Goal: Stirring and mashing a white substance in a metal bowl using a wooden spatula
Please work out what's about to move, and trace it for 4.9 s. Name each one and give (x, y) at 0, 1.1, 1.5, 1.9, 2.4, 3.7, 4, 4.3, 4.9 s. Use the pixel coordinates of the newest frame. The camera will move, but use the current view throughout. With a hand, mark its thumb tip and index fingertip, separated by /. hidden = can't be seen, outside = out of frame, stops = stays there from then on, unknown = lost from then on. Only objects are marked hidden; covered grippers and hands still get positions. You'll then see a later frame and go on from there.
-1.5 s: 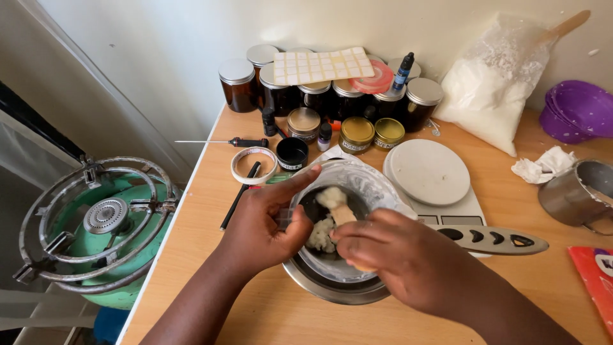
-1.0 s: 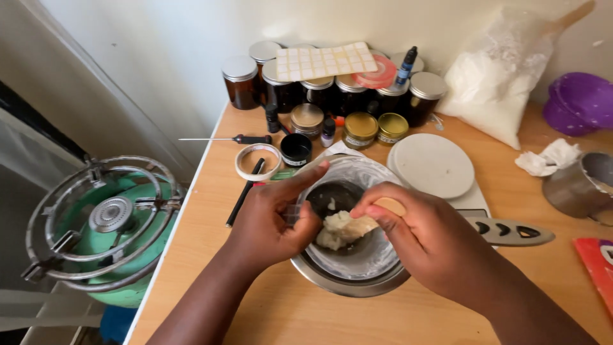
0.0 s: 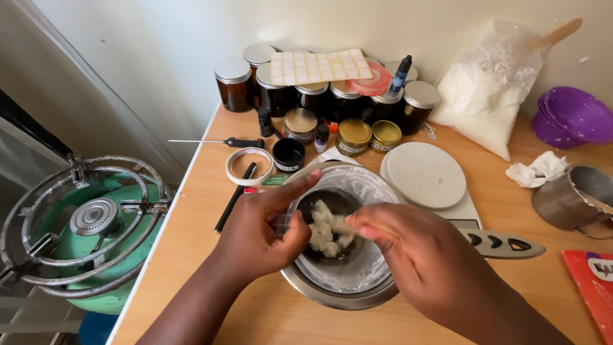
wooden spatula: (352, 228) (376, 207) (375, 221) (393, 224) (377, 231) (372, 239) (359, 232) (358, 237) (383, 222)
right hand: (387, 238)/(353, 221) (394, 210)/(372, 200) (380, 214)/(364, 215) (404, 215)/(383, 213) (384, 219)/(365, 225) (377, 230)/(360, 228) (381, 235)/(353, 230) (369, 235)/(346, 230) (385, 226)/(371, 214)

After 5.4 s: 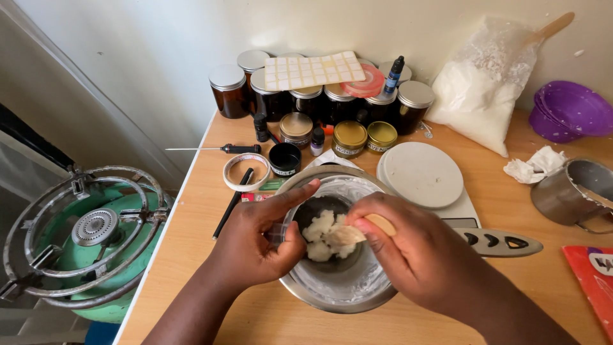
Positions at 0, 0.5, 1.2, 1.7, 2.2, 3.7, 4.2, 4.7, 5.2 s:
wooden spatula: (359, 231) (347, 217) (362, 205) (364, 204) (361, 202) (362, 198) (365, 197) (370, 199) (371, 195)
clear plastic measuring jug: (338, 239) (338, 241) (340, 224) (341, 225) (338, 223) (338, 221) stops
left hand: (292, 228)/(320, 184) (293, 232)/(322, 187) (292, 216)/(309, 173) (290, 215)/(309, 176) (289, 214)/(305, 177) (288, 212)/(305, 173) stops
right hand: (361, 228)/(351, 223) (359, 225)/(339, 220) (375, 184)/(377, 167) (430, 180)/(388, 179) (412, 213)/(438, 243) (415, 213)/(437, 247) (436, 196)/(425, 209) (420, 172)/(398, 165) (396, 206)/(393, 207)

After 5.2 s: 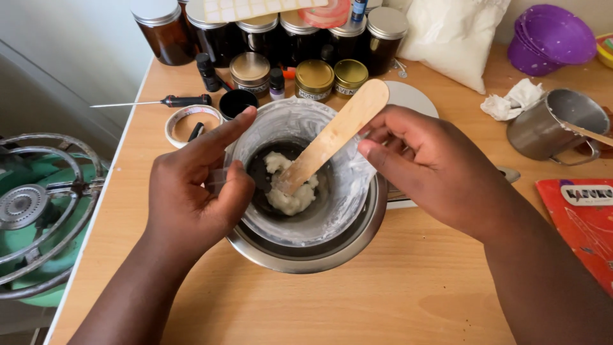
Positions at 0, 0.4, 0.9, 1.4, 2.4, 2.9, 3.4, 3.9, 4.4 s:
wooden spatula: (332, 136) (332, 138) (328, 181) (330, 183) (334, 191) (351, 167) (346, 161) (332, 193) (336, 173)
clear plastic measuring jug: (300, 171) (302, 174) (300, 179) (301, 185) stops
left hand: (236, 166)/(252, 112) (236, 168)/(255, 116) (240, 177)/(260, 117) (238, 182)/(263, 124) (239, 179)/(262, 121) (239, 177)/(264, 123) (238, 182)/(266, 129) (242, 182)/(267, 128) (241, 184)/(265, 122)
right hand: (363, 147)/(360, 150) (366, 132)/(358, 130) (354, 181)/(327, 168) (350, 174)/(322, 174) (341, 191)/(323, 184) (367, 167)/(343, 156) (361, 154)/(346, 146) (347, 180)/(328, 175) (348, 178)/(327, 172)

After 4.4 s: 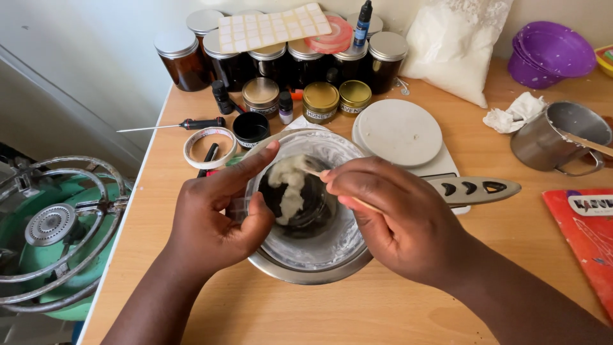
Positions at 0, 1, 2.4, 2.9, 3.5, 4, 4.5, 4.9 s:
wooden spatula: (340, 190) (333, 197) (363, 184) (348, 196) (331, 209) (333, 189) (330, 179) (345, 189)
clear plastic measuring jug: (311, 199) (312, 202) (313, 199) (313, 203) (311, 199) (310, 199) (309, 194) (295, 182)
left hand: (254, 201)/(275, 144) (253, 201)/(276, 149) (253, 200)/(277, 146) (254, 200)/(280, 150) (253, 199)/(276, 145) (254, 198)/(277, 144) (256, 193)/(272, 141) (237, 177)/(257, 134)
right hand: (351, 194)/(332, 188) (349, 207)/(328, 197) (383, 185)/(363, 175) (365, 186)/(348, 177) (353, 228)/(324, 232) (349, 201)/(328, 185) (356, 179)/(337, 166) (361, 165)/(337, 174)

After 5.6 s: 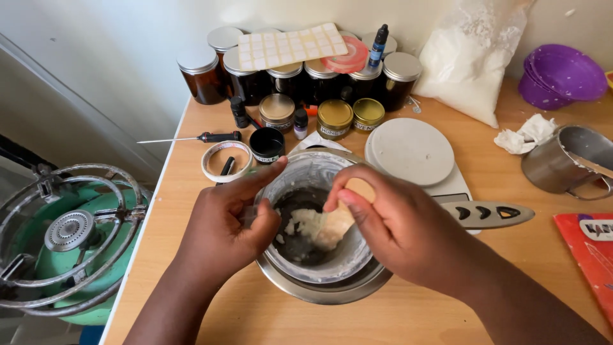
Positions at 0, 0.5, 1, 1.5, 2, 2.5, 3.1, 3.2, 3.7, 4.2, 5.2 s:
wooden spatula: (341, 217) (328, 209) (354, 187) (348, 215) (350, 192) (371, 204) (361, 210) (348, 215) (352, 223) (341, 223) (358, 213)
clear plastic measuring jug: (316, 216) (319, 215) (323, 215) (320, 218) (324, 223) stops
left hand: (266, 208)/(289, 164) (270, 214)/(290, 160) (269, 214)/(292, 156) (269, 218)/(292, 159) stops
right hand: (344, 195)/(334, 206) (345, 217)/(318, 207) (371, 177)/(351, 174) (361, 214)/(340, 212) (359, 189)/(339, 182) (386, 189)/(361, 194) (377, 196)/(353, 198) (361, 203)/(339, 207) (362, 223)/(331, 217) (348, 220)/(319, 215) (364, 201)/(346, 205)

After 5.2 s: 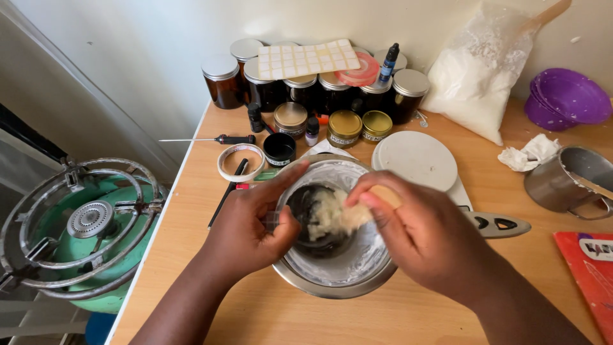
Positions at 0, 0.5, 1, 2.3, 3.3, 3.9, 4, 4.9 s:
wooden spatula: (362, 211) (339, 219) (331, 205) (359, 202) (324, 211) (344, 201) (347, 198) (335, 211)
right hand: (368, 200)/(351, 203) (346, 206)/(332, 213) (356, 211)/(325, 199) (375, 202)/(378, 198) (304, 202)/(324, 214) (350, 186)/(348, 198) (358, 174)/(351, 189) (349, 197)/(346, 216)

